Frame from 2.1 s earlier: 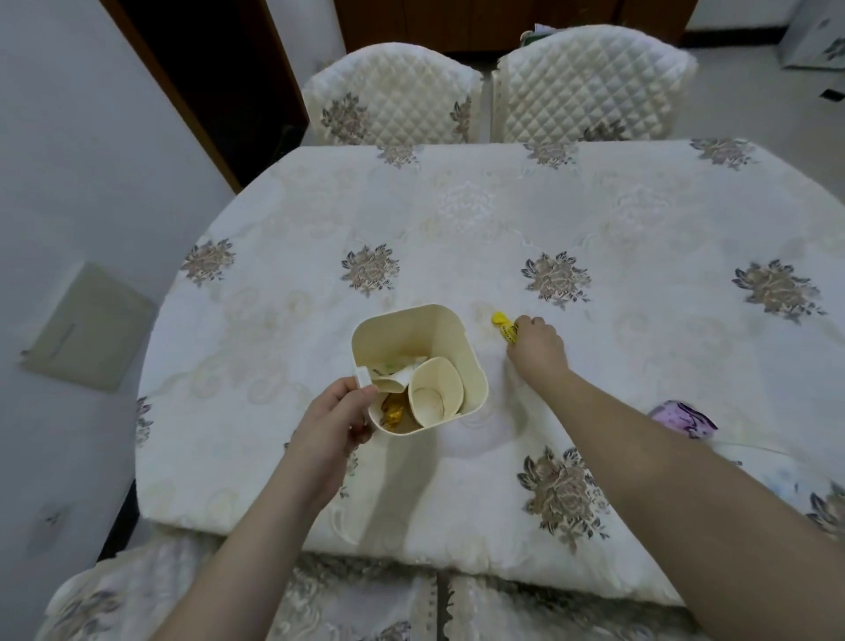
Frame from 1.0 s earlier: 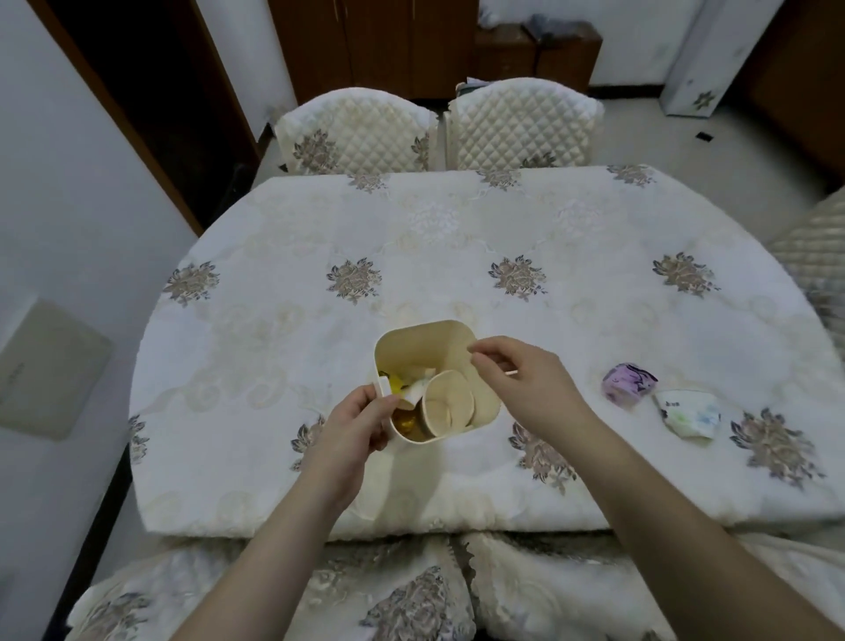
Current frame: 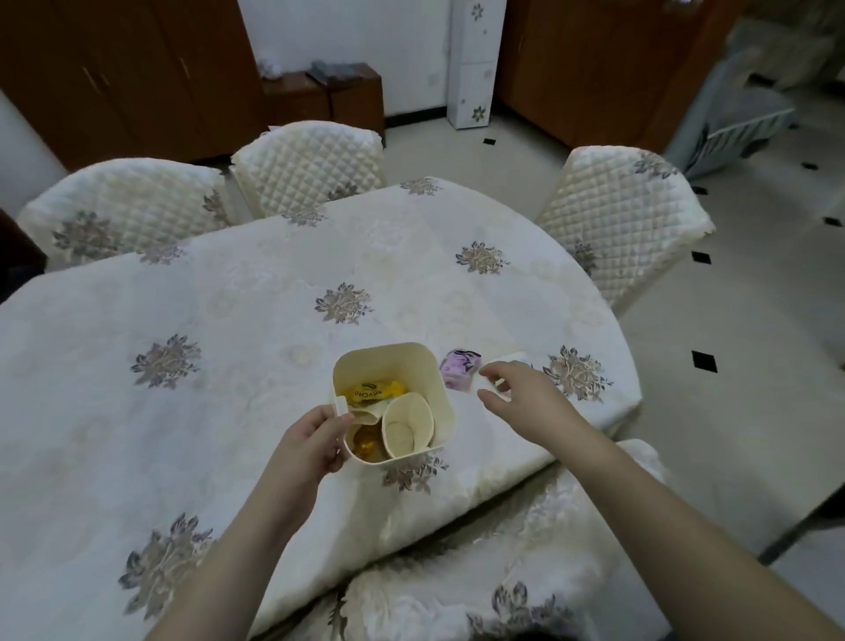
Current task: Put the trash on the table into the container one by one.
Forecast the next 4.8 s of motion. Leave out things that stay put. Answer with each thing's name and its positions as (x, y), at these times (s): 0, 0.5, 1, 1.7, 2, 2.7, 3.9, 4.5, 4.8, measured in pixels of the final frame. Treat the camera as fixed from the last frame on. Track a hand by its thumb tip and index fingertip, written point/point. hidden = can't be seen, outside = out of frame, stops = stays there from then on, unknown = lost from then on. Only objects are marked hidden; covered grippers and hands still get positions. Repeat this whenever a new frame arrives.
cream plastic container: (393, 403) (420, 394) (414, 410) (430, 407) (444, 408) (465, 406) (499, 367) (491, 377) (501, 381)
yellow snack wrapper: (376, 391) (404, 392) (395, 412) (406, 404) (436, 393) hidden hidden hidden hidden
crumpled purple wrapper: (459, 367) (455, 367) (440, 378) (450, 361) (408, 411) (434, 405) (459, 380) (448, 394) (462, 384)
flattened white patterned paper cup: (499, 374) (499, 374) (499, 374) (499, 374) (499, 374) (509, 379) (515, 318) (460, 401) (452, 426)
left hand: (350, 415)/(342, 439) (392, 422)/(399, 435) (386, 447)/(401, 456) (404, 433)/(400, 445) (417, 432)/(414, 449) (429, 432)/(442, 452) (475, 395)/(483, 411) (474, 406)/(485, 414) (479, 411)/(477, 431)
right hand: (481, 391)/(478, 373) (464, 370)/(465, 346) (459, 371)/(452, 364) (467, 353)/(471, 350) (453, 385)/(441, 365) (537, 366)/(529, 352) (554, 303)/(555, 277) (500, 355)/(484, 334) (523, 339)/(505, 337)

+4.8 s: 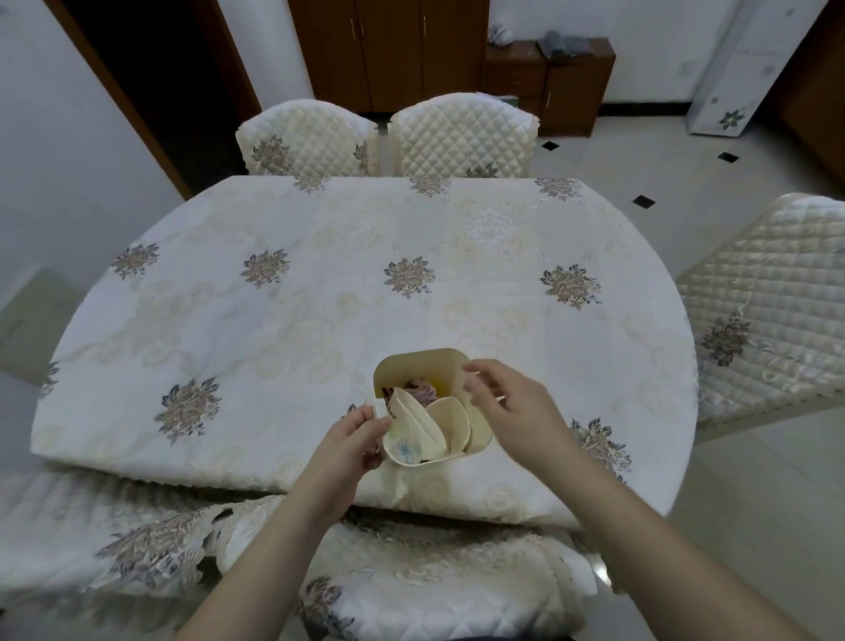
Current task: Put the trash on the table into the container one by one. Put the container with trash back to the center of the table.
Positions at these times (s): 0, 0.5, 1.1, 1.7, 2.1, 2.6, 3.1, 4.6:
cream plastic container: (432, 407) (478, 418) (542, 428) (618, 428) (719, 433) outside (819, 363) (558, 282)
yellow snack wrapper: hidden (496, 402) (569, 413) (667, 436) (791, 468) outside hidden hidden
crumpled purple wrapper: (417, 393) (473, 402) (544, 410) (636, 418) (750, 431) outside outside (568, 273)
flattened white patterned paper cup: (413, 428) (449, 435) (505, 429) (581, 413) (669, 404) (836, 405) (740, 353) (523, 300)
left hand: (390, 421)/(375, 437) (430, 424)/(422, 436) (486, 451)/(488, 421) (563, 454)/(559, 397) (645, 433)/(658, 382) outside (757, 373)/(738, 325) (549, 312)/(516, 302)
right hand: (470, 378)/(459, 367) (531, 481)/(539, 377) (572, 495)/(580, 372) (655, 494)/(695, 392) (776, 477)/(827, 424) outside outside (591, 268)/(573, 253)

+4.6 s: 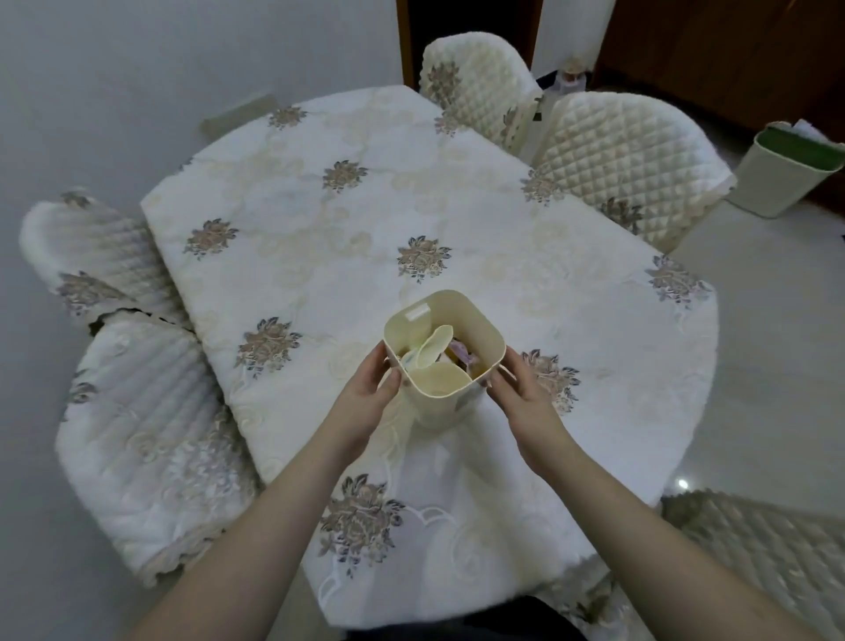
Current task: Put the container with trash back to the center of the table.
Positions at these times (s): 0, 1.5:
cream plastic container: (444, 354) (401, 410)
crumpled purple wrapper: (463, 355) (430, 409)
flattened white patterned paper cup: (429, 348) (392, 401)
left hand: (402, 371)/(398, 339) (358, 438)/(369, 413)
right hand: (487, 370)/(485, 341) (464, 385)/(438, 374)

